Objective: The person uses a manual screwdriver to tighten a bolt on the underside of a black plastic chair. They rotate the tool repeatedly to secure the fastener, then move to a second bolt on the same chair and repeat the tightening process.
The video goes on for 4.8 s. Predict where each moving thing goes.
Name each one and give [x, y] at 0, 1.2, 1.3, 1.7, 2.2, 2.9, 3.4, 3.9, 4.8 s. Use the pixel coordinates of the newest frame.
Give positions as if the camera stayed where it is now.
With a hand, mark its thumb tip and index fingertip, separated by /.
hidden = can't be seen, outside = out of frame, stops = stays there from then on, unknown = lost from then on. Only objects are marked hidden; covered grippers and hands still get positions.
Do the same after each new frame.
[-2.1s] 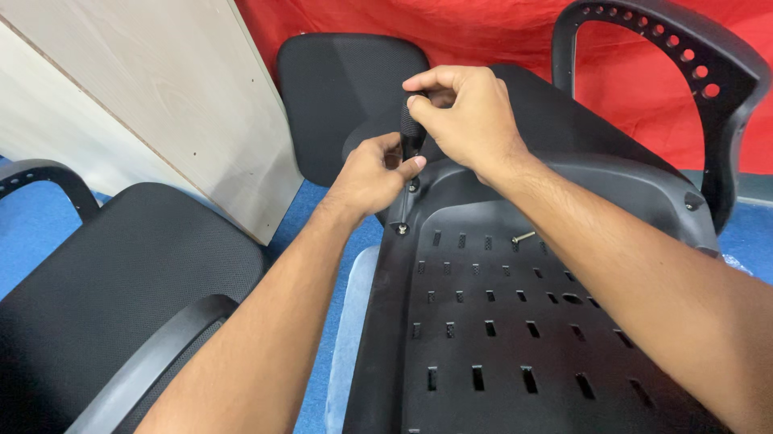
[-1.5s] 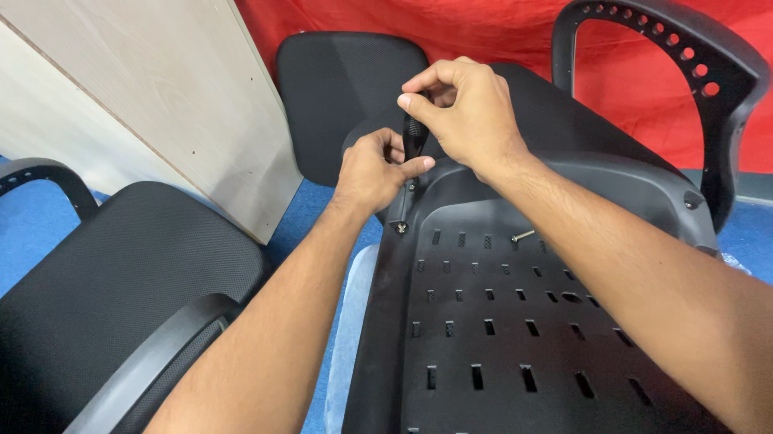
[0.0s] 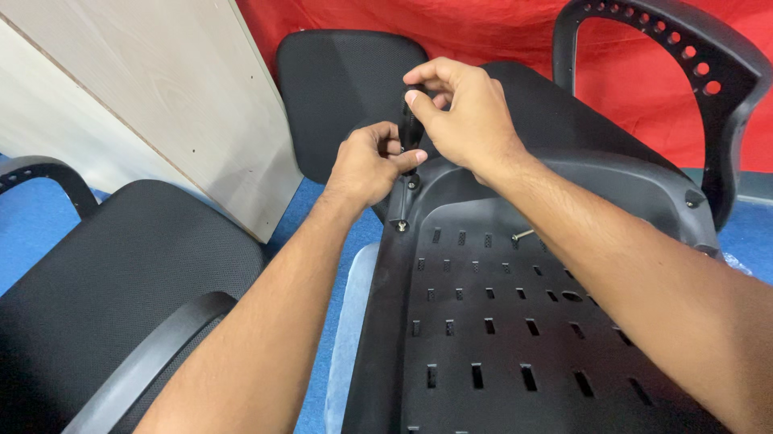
left hand: [426, 155]/[398, 158] [430, 162]/[402, 155] [430, 160]/[401, 152] [426, 156]/[414, 158] [431, 158]/[404, 158] [433, 156]/[410, 152] [426, 159]/[408, 164] [428, 156]/[422, 156] [429, 155]/[417, 164]

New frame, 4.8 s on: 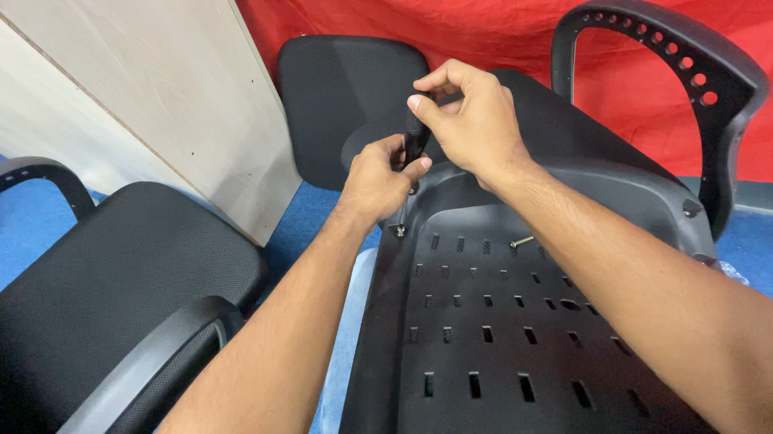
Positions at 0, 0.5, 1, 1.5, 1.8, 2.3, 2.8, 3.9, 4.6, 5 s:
left hand: [430, 162]/[417, 170] [433, 165]/[411, 164] [426, 166]/[421, 162] [428, 166]/[414, 166] [426, 163]/[422, 156] [430, 166]/[417, 160] [429, 163]/[418, 153] [432, 164]/[409, 154] [426, 165]/[412, 151] [430, 166]/[408, 162]

